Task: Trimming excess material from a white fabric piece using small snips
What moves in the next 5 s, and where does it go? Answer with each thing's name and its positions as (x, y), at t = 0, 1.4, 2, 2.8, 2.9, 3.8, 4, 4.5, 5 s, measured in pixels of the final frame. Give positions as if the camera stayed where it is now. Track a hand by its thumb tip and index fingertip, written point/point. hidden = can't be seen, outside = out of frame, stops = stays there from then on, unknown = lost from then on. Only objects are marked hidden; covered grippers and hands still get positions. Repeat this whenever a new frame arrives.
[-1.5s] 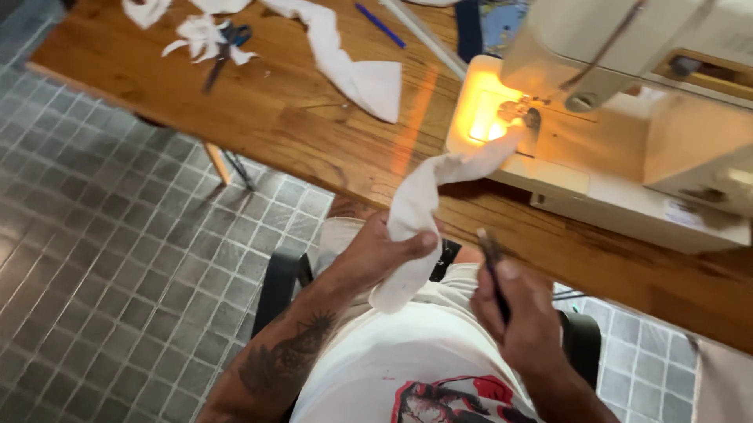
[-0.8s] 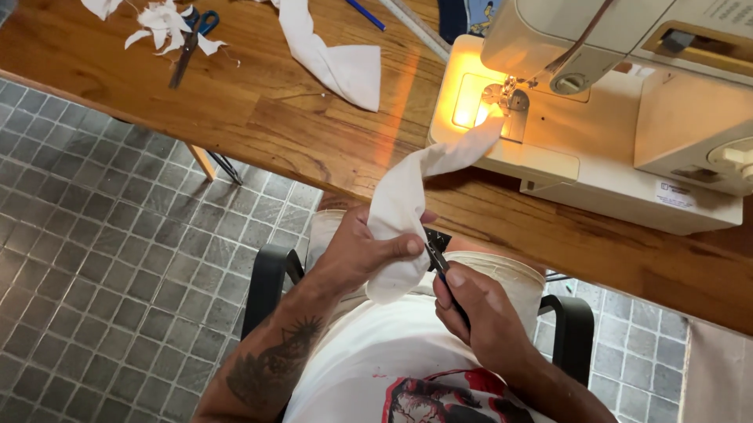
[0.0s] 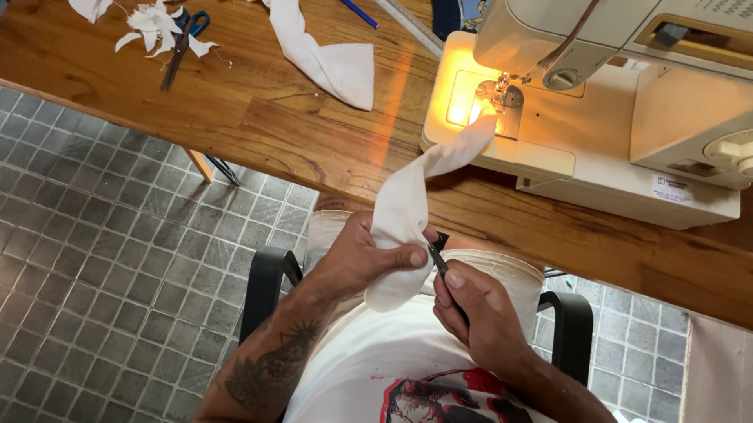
white fabric strip: (400, 214) (397, 215) (397, 218) (395, 234) (396, 235) (396, 236) (395, 232) (395, 229) (409, 235)
small blue-handled thread snips: (447, 280) (449, 283) (447, 282) (444, 277) (444, 276) (443, 278) (439, 273) (442, 271) (495, 248)
left hand: (428, 256)/(432, 236) (420, 243)/(426, 238) (420, 247)/(428, 240) (418, 248)/(423, 237) (422, 249)/(425, 242) (422, 254)/(425, 246) (419, 247)/(422, 239) (418, 240)/(429, 229) (434, 273)/(431, 243)
right hand: (449, 272)/(448, 307) (451, 274)/(446, 311) (449, 274)/(446, 310) (445, 274)/(448, 310) (447, 275)/(448, 309) (442, 275)/(449, 308) (438, 272)/(443, 306) (443, 267)/(442, 301) (443, 261)/(478, 265)

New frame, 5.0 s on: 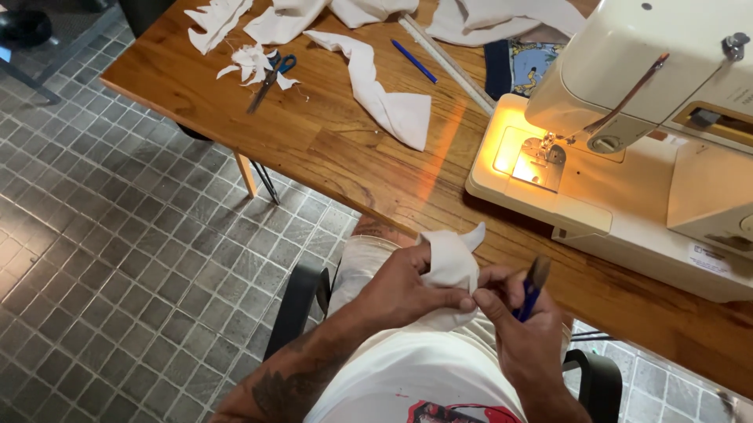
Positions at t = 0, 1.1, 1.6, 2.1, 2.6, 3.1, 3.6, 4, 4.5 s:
small blue-handled thread snips: (532, 290) (544, 297) (552, 297) (541, 324) (485, 328) (490, 322) (494, 320) (490, 325) (491, 318)
left hand: (473, 304)/(471, 276) (466, 259)/(466, 272) (473, 288)/(463, 266) (483, 296)/(475, 271) (465, 280)/(469, 244) (469, 286)/(467, 250) (467, 288)/(460, 259) (465, 287)/(458, 257) (469, 292)/(461, 266)
right hand: (479, 296)/(514, 305) (484, 292)/(524, 308) (490, 288)/(529, 307) (553, 314)/(531, 338) (492, 315)/(481, 354) (497, 309)/(488, 352) stops

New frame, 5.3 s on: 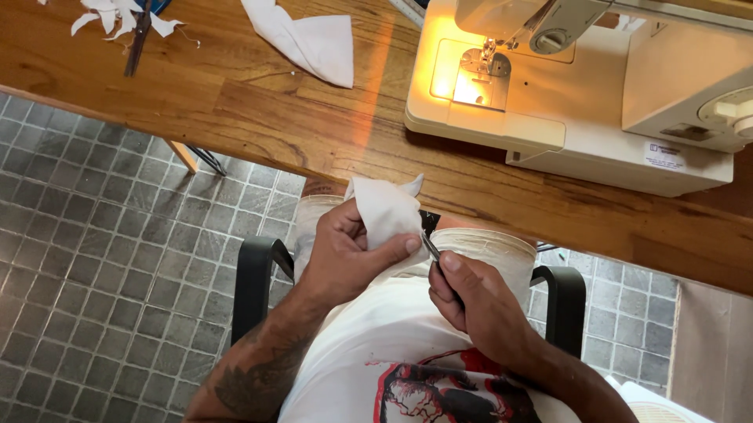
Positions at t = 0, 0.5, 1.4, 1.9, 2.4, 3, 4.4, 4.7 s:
white fabric strip: (389, 215) (395, 216) (394, 218) (408, 226) (408, 220) (400, 220) stops
small blue-handled thread snips: (444, 269) (449, 266) (447, 261) (478, 230) (490, 235) (451, 279) (451, 271) (447, 268)
left hand: (416, 243)/(407, 217) (420, 246)/(412, 219) (414, 242)/(406, 217) (430, 252)/(415, 239) (423, 243)/(423, 244) (420, 237)/(431, 224) (418, 240)/(414, 230) (418, 240)/(415, 231)
right hand: (445, 254)/(449, 300) (451, 257)/(456, 300) (447, 255)/(459, 303) (438, 239)/(441, 237) (443, 230)/(443, 231) (455, 264)/(450, 307) (454, 256)/(454, 302) (449, 258)/(452, 302)

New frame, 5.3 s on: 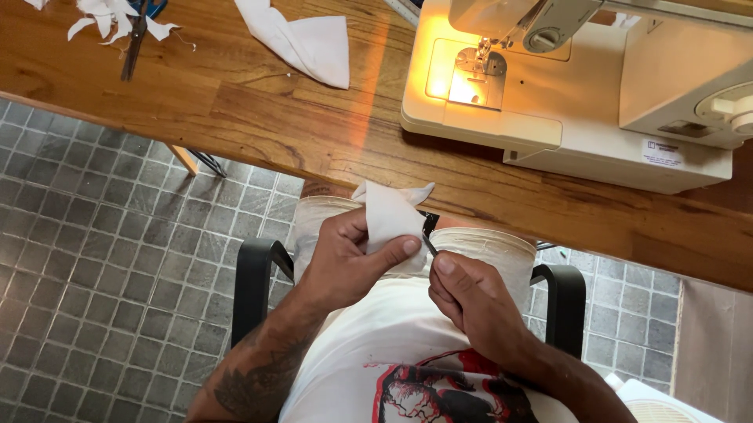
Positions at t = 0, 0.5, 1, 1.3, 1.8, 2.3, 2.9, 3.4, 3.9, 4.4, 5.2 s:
white fabric strip: (393, 220) (404, 231) (407, 228) (404, 231) (394, 217) stops
small blue-handled thread snips: (441, 263) (471, 227) (484, 239) (474, 240) (444, 275) (439, 267) (440, 256) stops
left hand: (415, 244)/(406, 239) (427, 260)/(416, 248) (419, 240)/(414, 246) (415, 237)/(414, 246) (411, 230)/(427, 219) (410, 226)/(428, 226) (414, 229)/(419, 224) (411, 232)/(407, 235) (412, 231)/(396, 243) (409, 232)/(413, 226) (411, 232)/(400, 240)
right hand: (440, 256)/(457, 298) (428, 240)/(434, 229) (441, 236)/(440, 233) (432, 234)/(434, 237) (439, 267)/(444, 305) (439, 256)/(447, 300) (435, 256)/(454, 296) stops

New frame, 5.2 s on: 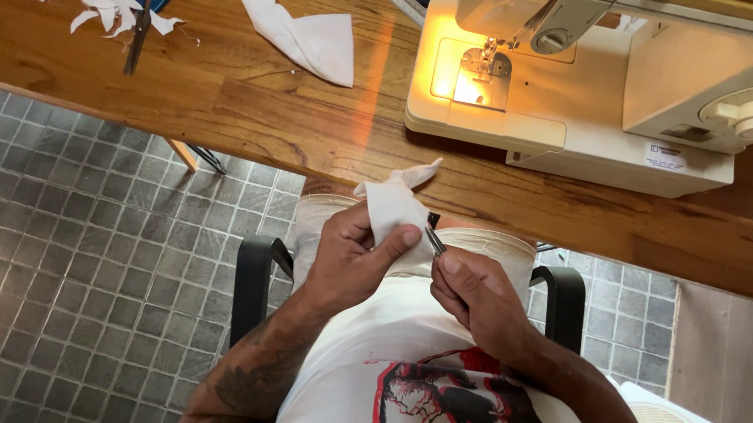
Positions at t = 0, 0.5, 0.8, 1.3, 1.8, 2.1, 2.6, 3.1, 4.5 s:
small blue-handled thread snips: (442, 255) (443, 254) (443, 254) (442, 254) (441, 253) (440, 251) (439, 250) (440, 249) (472, 216)
left hand: (415, 231)/(404, 238) (414, 231)/(401, 242) (414, 232)/(404, 239) (413, 232)/(405, 234) (415, 231)/(422, 215) (417, 232)/(423, 219) (415, 229)/(419, 222) (420, 230)/(394, 245) (424, 225)/(414, 235)
right hand: (443, 256)/(461, 297) (444, 255)/(461, 295) (444, 255)/(461, 298) (443, 256)/(461, 297) (442, 255)/(460, 297) (442, 252)/(458, 293) (440, 253)/(457, 294) (437, 252)/(457, 292) (441, 218)/(442, 220)

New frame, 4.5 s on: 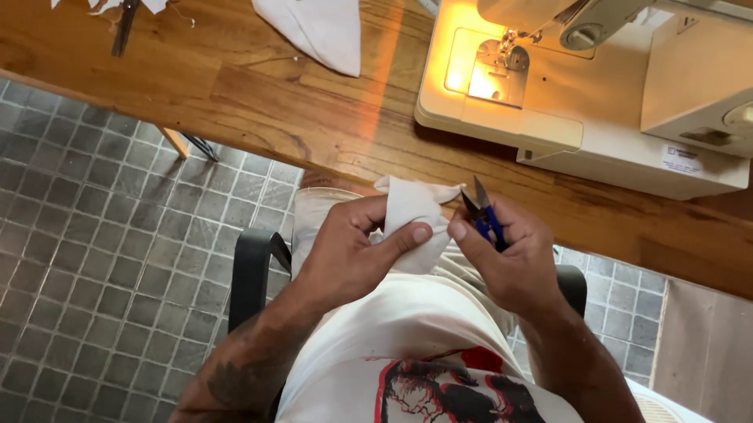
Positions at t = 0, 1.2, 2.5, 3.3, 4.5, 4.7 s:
small blue-handled thread snips: (486, 217) (456, 261) (454, 255) (489, 218) (482, 237) (479, 235)
left hand: (440, 227)/(429, 237) (427, 233)/(426, 227) (428, 232)/(418, 236) (441, 255)/(434, 252) (436, 233)/(433, 231) (446, 229)/(444, 221)
right hand: (454, 219)/(455, 220) (456, 244)/(465, 294) (455, 245)/(465, 297) (447, 229)/(447, 223) (449, 227)/(451, 237) (441, 214)/(440, 231)

